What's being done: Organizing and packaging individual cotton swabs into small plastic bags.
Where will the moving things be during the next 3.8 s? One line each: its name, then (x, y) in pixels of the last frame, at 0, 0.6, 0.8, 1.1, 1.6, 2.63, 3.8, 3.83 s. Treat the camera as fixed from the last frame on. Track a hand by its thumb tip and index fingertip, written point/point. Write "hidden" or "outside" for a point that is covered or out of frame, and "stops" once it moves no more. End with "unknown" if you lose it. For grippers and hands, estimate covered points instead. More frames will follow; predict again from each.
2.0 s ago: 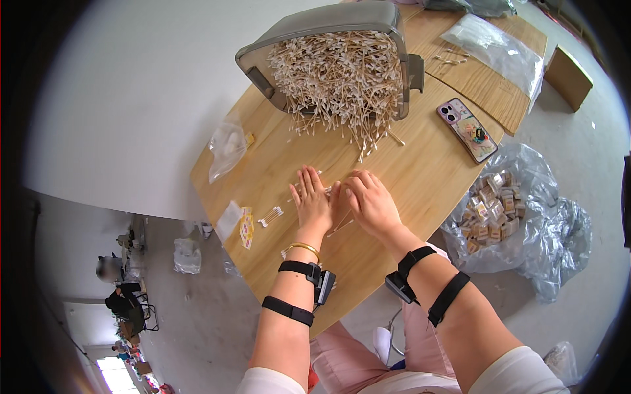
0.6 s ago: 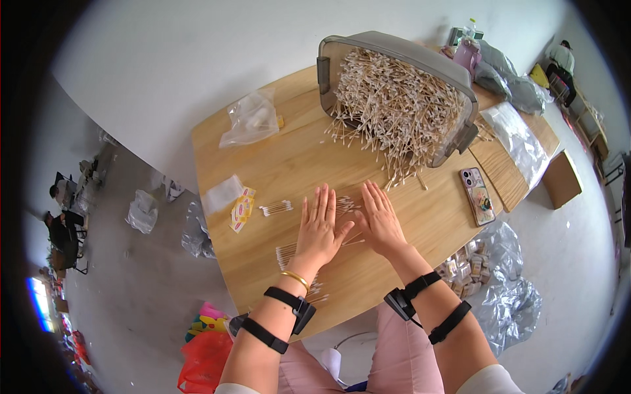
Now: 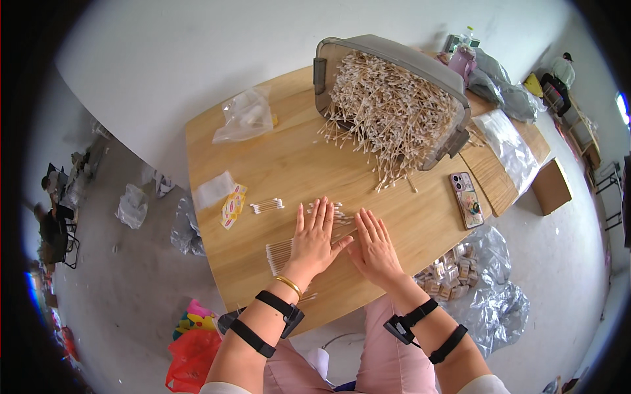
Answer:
loose bunch of cotton swabs: (330, 212) (326, 216) (324, 215) (316, 216) (287, 224) (281, 219) stops
left hand: (351, 238)/(329, 202) (323, 224)/(308, 198) (276, 229)/(266, 205) (266, 254)/(256, 231) (280, 252)/(257, 227) (311, 239)/(282, 206) (308, 237)/(277, 205) (307, 238)/(276, 206)
right hand: (352, 247)/(359, 214) (336, 230)/(336, 200) (334, 227)/(331, 199) (325, 228)/(321, 202) (296, 232)/(290, 202) (324, 219)/(336, 193) (319, 222)/(333, 194) (319, 222)/(333, 194)

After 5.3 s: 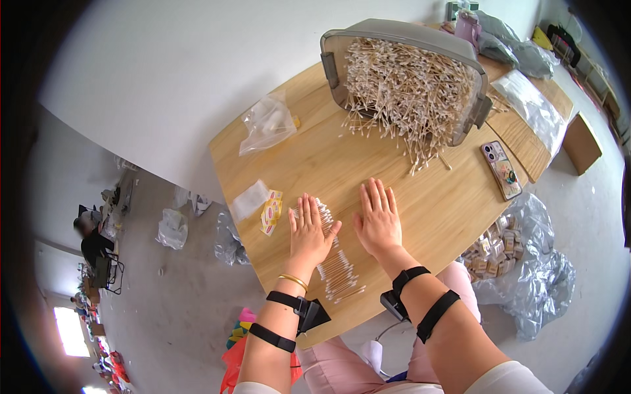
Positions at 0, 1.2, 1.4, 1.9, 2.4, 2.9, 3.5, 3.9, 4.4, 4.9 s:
left hand: (339, 220)/(309, 197) (335, 233)/(304, 211) unknown

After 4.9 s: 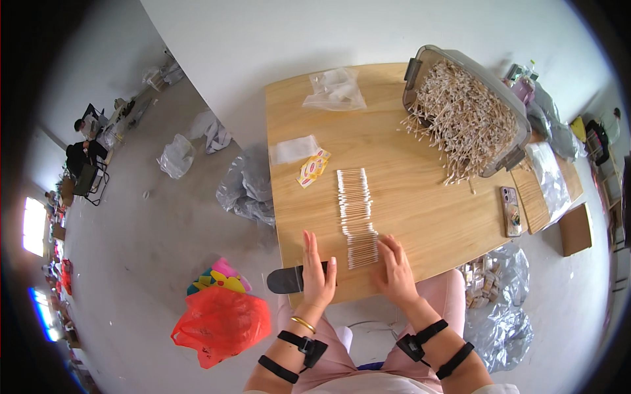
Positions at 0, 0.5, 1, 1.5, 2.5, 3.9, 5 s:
left hand: (337, 259)/(312, 233) (339, 247)/(330, 224) (340, 248)/(332, 228) (341, 248)/(332, 226) (377, 279)/(361, 248) (375, 281)/(356, 247) (347, 251)/(319, 220)
right hand: (378, 268)/(382, 239) (375, 245)/(380, 225) (364, 213)/(363, 200) (376, 264)/(371, 251) (374, 254)/(367, 243) (371, 280)/(380, 245) (354, 282)/(369, 247)

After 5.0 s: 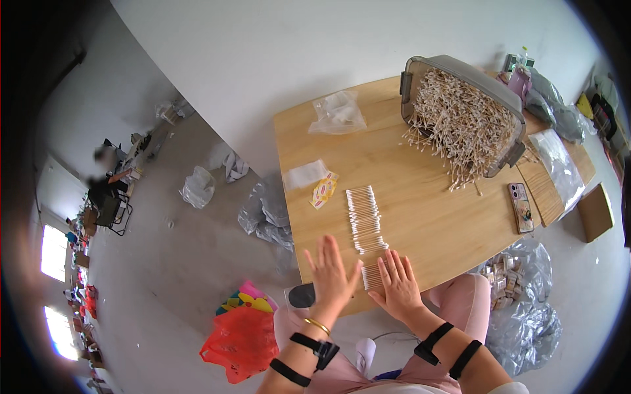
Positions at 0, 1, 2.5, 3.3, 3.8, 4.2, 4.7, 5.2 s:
left hand: (360, 264)/(330, 237) (319, 196)/(305, 194) (358, 303)/(358, 283) (358, 300)/(357, 278) (359, 299)/(357, 274) (357, 292)/(351, 267) (305, 201)/(295, 195) (319, 200)/(312, 188)

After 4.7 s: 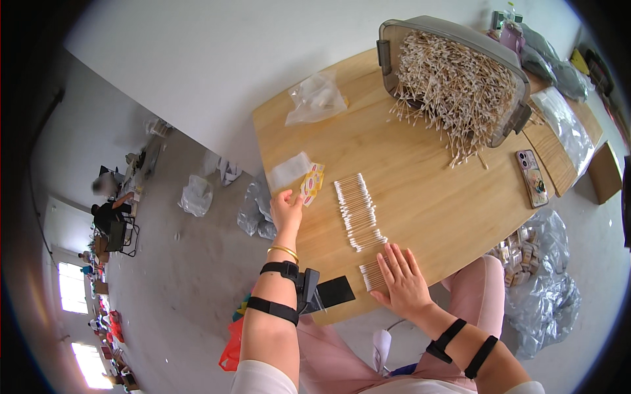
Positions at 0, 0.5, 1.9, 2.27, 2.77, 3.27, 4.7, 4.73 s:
small yellow paper label: hidden (316, 181) (366, 286) (359, 280) (355, 259) hidden hidden hidden
left hand: (302, 195)/(291, 191) (318, 192)/(308, 180) (361, 278)/(356, 277) (351, 269)/(351, 270) (345, 252)/(342, 254) (350, 249)/(345, 251) (335, 291)/(325, 291) (335, 290)/(325, 290)

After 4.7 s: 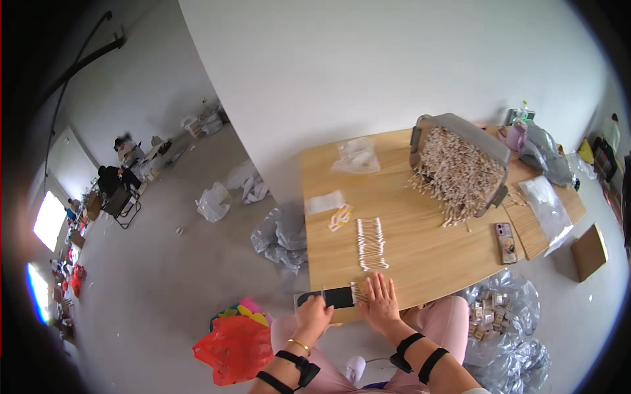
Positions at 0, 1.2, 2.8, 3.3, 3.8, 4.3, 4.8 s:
aligned batch of cotton swabs: (361, 292) (334, 300) (320, 303) (312, 305) stops
aligned batch of cotton swabs: (373, 259) (373, 259) (373, 259) (371, 261) (371, 260) (370, 264) (378, 271)
left hand: (332, 305)/(323, 304) (329, 300)/(323, 303) (304, 291)/(307, 296) (335, 294)/(328, 284) (382, 285)/(369, 261) (381, 286)/(368, 262) (382, 292)/(368, 265)
right hand: (360, 303)/(369, 278) (331, 311)/(334, 288) (321, 313)/(333, 283) (378, 267)/(377, 251) (379, 263)/(376, 255) (378, 264)/(373, 258) (386, 290)/(391, 264)

